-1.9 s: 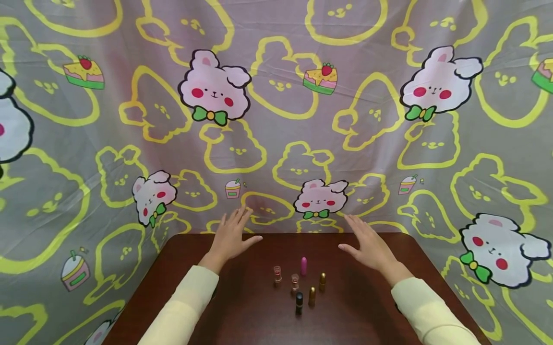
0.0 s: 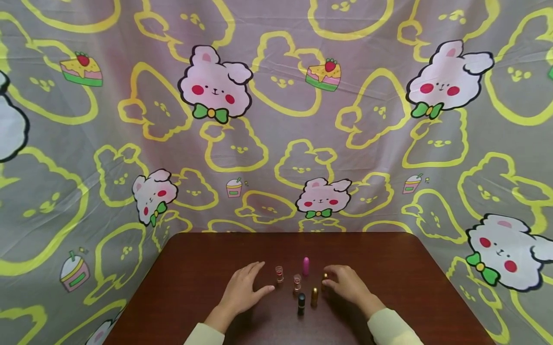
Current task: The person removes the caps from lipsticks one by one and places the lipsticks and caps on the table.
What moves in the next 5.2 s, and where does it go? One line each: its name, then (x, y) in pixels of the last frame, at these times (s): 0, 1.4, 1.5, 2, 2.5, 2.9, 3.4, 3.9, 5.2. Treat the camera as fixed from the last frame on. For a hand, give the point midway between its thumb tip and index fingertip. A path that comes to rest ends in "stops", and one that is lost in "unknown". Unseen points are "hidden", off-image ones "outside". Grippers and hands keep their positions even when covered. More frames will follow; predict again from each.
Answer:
gold lipstick tube: (325, 287) (325, 277) (325, 276) (319, 267) (316, 260) (313, 255) (309, 251) (302, 251) (296, 254)
gold lipstick cap: (326, 277) (331, 270) (331, 269) (330, 262) (328, 257) (327, 254) (323, 251) (317, 251) (311, 254)
left hand: (269, 276) (269, 278) (269, 276) (271, 269) (274, 262) (274, 257) (280, 253) (287, 254) (296, 256)
right hand: (324, 277) (329, 271) (330, 270) (329, 263) (329, 258) (328, 255) (325, 252) (318, 250) (311, 254)

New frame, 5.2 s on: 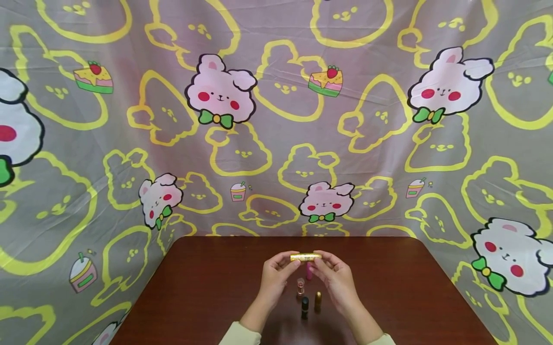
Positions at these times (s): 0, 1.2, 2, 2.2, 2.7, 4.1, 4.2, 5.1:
gold lipstick tube: (299, 257) (286, 255) (271, 256) (266, 256) (254, 257) (218, 265) (214, 266) (191, 280)
gold lipstick cap: (314, 257) (322, 255) (339, 256) (345, 256) (357, 257) (399, 263) (402, 263) (427, 277)
left hand: (299, 258) (283, 256) (269, 258) (262, 257) (252, 256) (220, 267) (216, 269) (191, 281)
right hand: (314, 257) (325, 255) (342, 257) (348, 257) (360, 257) (403, 263) (406, 263) (426, 279)

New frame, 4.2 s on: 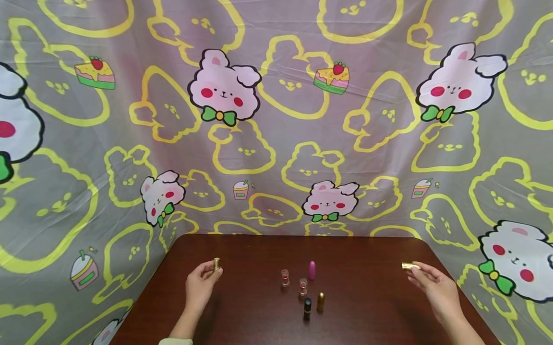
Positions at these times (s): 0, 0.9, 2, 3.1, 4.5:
gold lipstick tube: (216, 265) (193, 279) (194, 291) stops
gold lipstick cap: (408, 265) (433, 280) (420, 294) (415, 294) hidden
left hand: (218, 268) (193, 279) (195, 294) stops
right hand: (412, 266) (432, 282) (418, 294) (413, 297) (409, 285)

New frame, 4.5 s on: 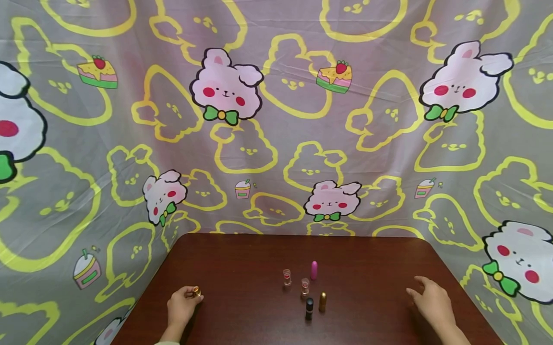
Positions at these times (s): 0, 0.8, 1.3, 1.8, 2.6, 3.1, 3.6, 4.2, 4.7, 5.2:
gold lipstick tube: (322, 306) (322, 306) (322, 306) (322, 306) (322, 306) (322, 306) (324, 302) (329, 293) (332, 280) (331, 269)
gold lipstick cap: (323, 296) (323, 296) (323, 296) (323, 296) (323, 296) (324, 296) (326, 293) (332, 284) (338, 273) (342, 264)
left hand: (198, 296) (198, 296) (198, 295) (198, 295) (198, 296) (198, 296) (198, 296) (199, 294) (193, 284) (206, 270)
right hand: (411, 285) (359, 285) (335, 293) (324, 298) (319, 298) (321, 300) (323, 296) (330, 286) (335, 274) (340, 265)

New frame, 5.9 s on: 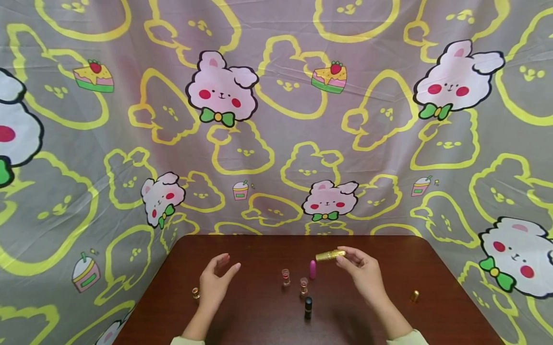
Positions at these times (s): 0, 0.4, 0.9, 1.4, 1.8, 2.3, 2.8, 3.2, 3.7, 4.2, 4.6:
gold lipstick tube: (325, 257) (321, 253) (317, 246) (314, 244) (309, 243) (303, 246) (300, 247) (299, 247) (298, 249) (298, 251) (290, 249)
gold lipstick cap: (339, 253) (336, 251) (333, 246) (330, 243) (325, 243) (319, 245) (316, 246) (315, 246) (315, 248) (314, 249) (322, 246)
left hand: (233, 261) (247, 258) (260, 253) (276, 250) (289, 248) (301, 248) (302, 248) (301, 249) (301, 250) (297, 251) (289, 250)
right hand: (338, 254) (336, 251) (332, 246) (328, 242) (325, 241) (318, 243) (315, 245) (314, 245) (314, 247) (313, 248) (321, 245)

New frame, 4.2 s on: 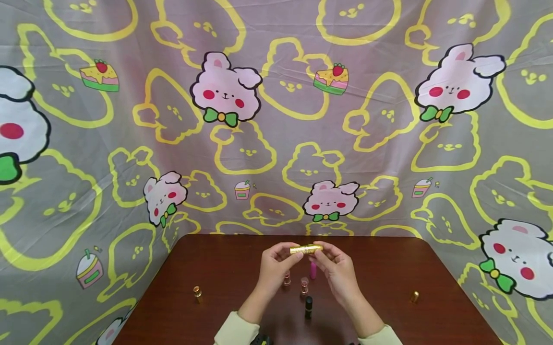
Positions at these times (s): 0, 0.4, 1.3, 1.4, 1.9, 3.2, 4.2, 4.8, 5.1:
gold lipstick tube: (299, 250) (292, 248) (268, 251) (264, 251) (245, 254) (199, 263) (175, 282) (174, 292) (175, 296)
gold lipstick cap: (315, 248) (323, 246) (343, 251) (348, 252) (359, 255) (384, 262) (384, 272) (383, 278) (384, 279)
left hand: (299, 251) (291, 249) (266, 252) (262, 252) (245, 253) (200, 262) (176, 283) (175, 295) (176, 299)
right hand: (315, 247) (322, 244) (344, 250) (348, 251) (360, 256) (385, 261) (383, 273) (381, 278) (383, 280)

